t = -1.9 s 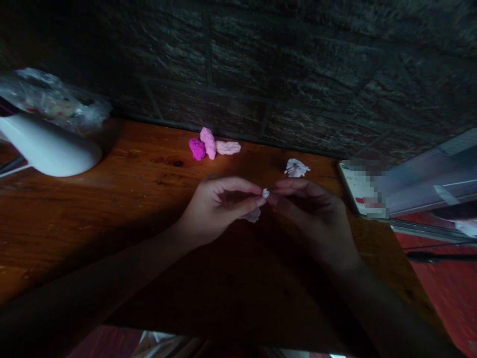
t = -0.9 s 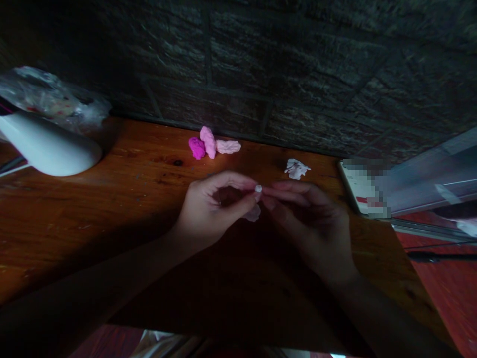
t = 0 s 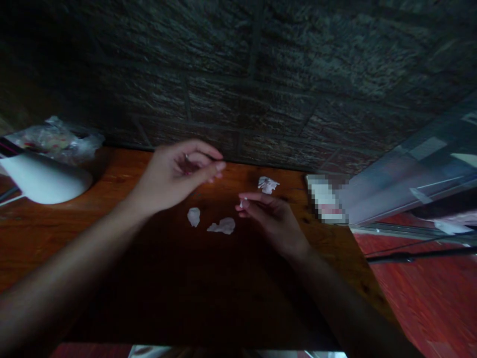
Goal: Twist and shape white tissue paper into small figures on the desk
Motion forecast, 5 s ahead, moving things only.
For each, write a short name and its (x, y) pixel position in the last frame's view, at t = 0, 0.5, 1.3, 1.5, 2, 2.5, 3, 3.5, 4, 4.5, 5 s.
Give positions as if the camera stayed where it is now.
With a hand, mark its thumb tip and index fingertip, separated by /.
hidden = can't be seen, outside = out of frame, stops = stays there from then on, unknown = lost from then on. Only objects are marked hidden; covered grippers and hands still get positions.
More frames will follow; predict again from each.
small twisted white tissue piece: (243, 202) hidden hidden hidden hidden hidden (233, 210) (229, 212) (223, 215) (223, 217) (223, 220)
left hand: (228, 168)/(222, 161) (246, 183)/(248, 183) (201, 211)/(203, 214) (209, 209)/(211, 211) (219, 213)/(221, 217) (218, 213)/(220, 216) (228, 220)/(232, 214) (229, 224)/(235, 211) (233, 224)/(230, 215) (230, 218)/(231, 209) (229, 226)/(235, 212)
right hand: (242, 202)/(238, 196) (249, 202)/(247, 196) (232, 214)/(231, 209) (233, 216)/(233, 219) (229, 223)/(231, 222) (230, 218)/(231, 220) (236, 205)/(229, 206) (229, 216)/(226, 206) (228, 216)/(225, 201) (229, 211)/(224, 209) (228, 215)/(224, 210)

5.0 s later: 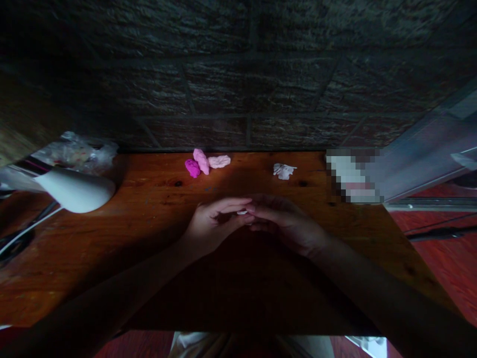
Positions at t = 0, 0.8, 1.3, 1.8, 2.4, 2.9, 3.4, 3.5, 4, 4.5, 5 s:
small twisted white tissue piece: (242, 212) hidden hidden (241, 204) (232, 200) (236, 203) (241, 209) (241, 211) (243, 208) (248, 206) (247, 208)
left hand: (249, 217)/(253, 202) (245, 204)/(248, 200) (250, 209)/(246, 212) (251, 213)/(251, 203) (246, 204)/(250, 208) (246, 205)/(249, 212) (253, 216)/(254, 223) (254, 215)/(253, 223) (252, 215)/(251, 228) (249, 213)/(247, 206) (252, 214)/(251, 218)
right hand: (247, 207)/(242, 202) (246, 211)/(244, 192) (241, 221)/(241, 196) (247, 216)/(245, 189) (257, 200)/(253, 188) (252, 204)/(245, 198) (246, 214)/(240, 210) (245, 214)/(241, 211) (244, 214)/(240, 215) (247, 211)/(244, 210) (249, 211)/(244, 207)

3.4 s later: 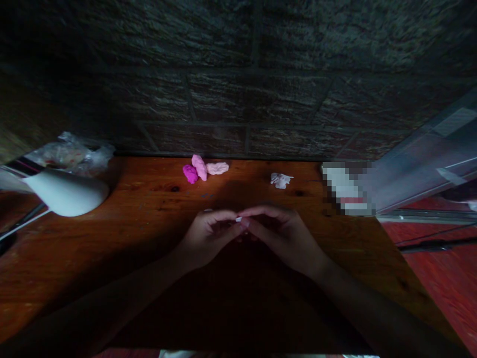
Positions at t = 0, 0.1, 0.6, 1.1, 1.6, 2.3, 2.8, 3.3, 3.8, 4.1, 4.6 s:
small twisted white tissue piece: (238, 219) (238, 221) (240, 218) (245, 216) (244, 218) (244, 223) stops
left hand: (250, 226)/(251, 234) (251, 226)/(250, 233) (249, 226)/(247, 239) (246, 223)/(244, 216) (249, 225)/(248, 228) (248, 221)/(249, 227) (249, 222)/(249, 228) (248, 222)/(249, 230) (248, 222)/(248, 228) (246, 220)/(247, 225) (248, 227)/(248, 221)

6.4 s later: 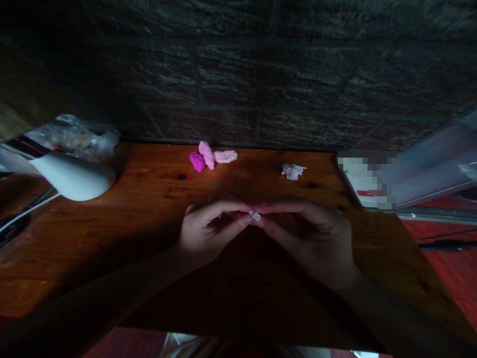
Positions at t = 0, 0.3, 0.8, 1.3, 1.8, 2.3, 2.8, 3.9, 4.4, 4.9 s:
small twisted white tissue piece: (256, 216) (251, 217) (247, 213) (251, 218) (254, 213) (257, 207) (257, 205) (269, 195) (258, 204) (256, 209)
left hand: (251, 217)/(254, 213) (250, 217)/(252, 216) (250, 217)/(253, 217) (248, 218)/(252, 217) (251, 216)/(259, 211) (254, 215)/(256, 206) (256, 213)/(257, 211) (252, 217)/(255, 221) (252, 202)/(260, 219) (257, 207)/(259, 215)
right hand: (259, 226)/(257, 214) (256, 226)/(256, 216) (263, 217)/(261, 204) (253, 225)/(247, 215) (256, 223)/(248, 214) (259, 216)/(251, 206) (259, 215)/(252, 204) (266, 201)/(265, 197) (259, 214)/(256, 207) (256, 217)/(251, 208)

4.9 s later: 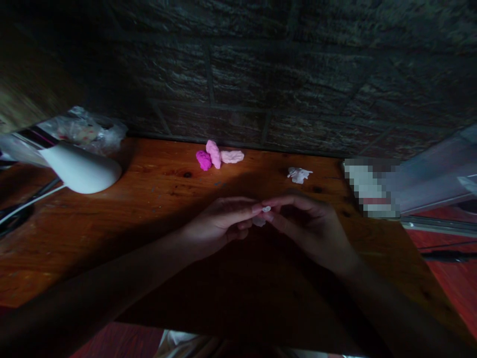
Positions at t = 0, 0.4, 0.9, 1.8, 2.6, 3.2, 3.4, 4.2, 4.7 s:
small twisted white tissue piece: (266, 209) (266, 206) (269, 200) (280, 192) (316, 181) hidden hidden hidden hidden
left hand: (267, 207)/(268, 215) (266, 205)/(265, 217) (256, 202)/(266, 207) (260, 201)/(269, 196) (285, 171)/(287, 165) (292, 180)/(296, 169) (294, 179)/(299, 171) (296, 175)/(299, 172) (295, 175)/(298, 172)
right hand: (265, 217)/(261, 208) (264, 215)/(260, 207) (269, 207)/(263, 200) (276, 200)/(270, 194) (315, 187)/(313, 181) (307, 183)/(305, 178) stops

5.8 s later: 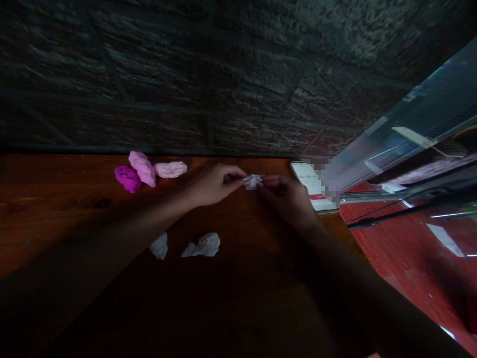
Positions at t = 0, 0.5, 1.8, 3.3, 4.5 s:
right hand: (260, 187)/(259, 181) (259, 188)/(256, 185) (263, 179)/(258, 174) stops

